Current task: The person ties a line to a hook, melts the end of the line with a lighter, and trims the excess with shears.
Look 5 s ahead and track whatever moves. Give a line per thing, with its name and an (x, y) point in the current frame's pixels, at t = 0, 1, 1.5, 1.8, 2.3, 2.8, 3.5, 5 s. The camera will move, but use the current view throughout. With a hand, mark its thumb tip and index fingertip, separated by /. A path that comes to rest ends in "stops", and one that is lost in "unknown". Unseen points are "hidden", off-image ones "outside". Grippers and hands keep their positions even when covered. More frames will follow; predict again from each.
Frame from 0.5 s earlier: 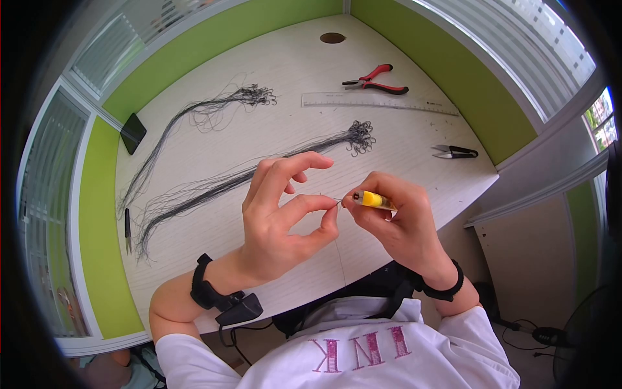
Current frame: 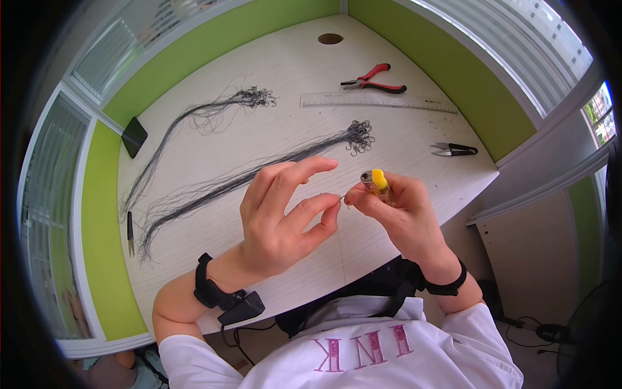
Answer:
yellow lighter: (378, 186) (379, 187) (376, 191) (399, 176) (396, 113) (374, 110) (390, 108) (411, 183)
fishing hook with line: (344, 198) (344, 199) (343, 202) (362, 191) (378, 132) (360, 129) hidden hidden
left hand: (323, 204)/(328, 199) (322, 204)/(331, 200) (322, 205)/(330, 203) (344, 215)/(350, 190) (168, 205)/(175, 219) (152, 212)/(156, 218) (152, 219)/(152, 219) (248, 112)/(247, 110)
right hand: (357, 195)/(351, 195) (358, 198)/(350, 199) (356, 203)/(351, 202) (376, 188)/(371, 191) (388, 130)/(394, 138) (366, 126)/(380, 132) (379, 125)/(396, 133) (394, 192)/(408, 189)

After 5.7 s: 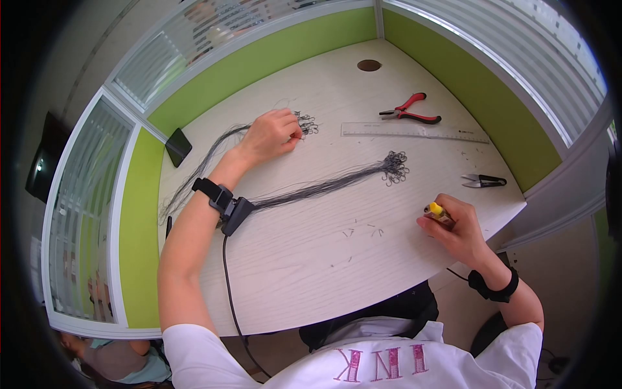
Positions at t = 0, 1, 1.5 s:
yellow lighter: hidden (468, 164) (457, 207)
fishing hook with line: hidden (438, 170) (427, 229)
left hand: (295, 137)/(294, 136) (285, 157)/(280, 156) (232, 281)/(247, 267)

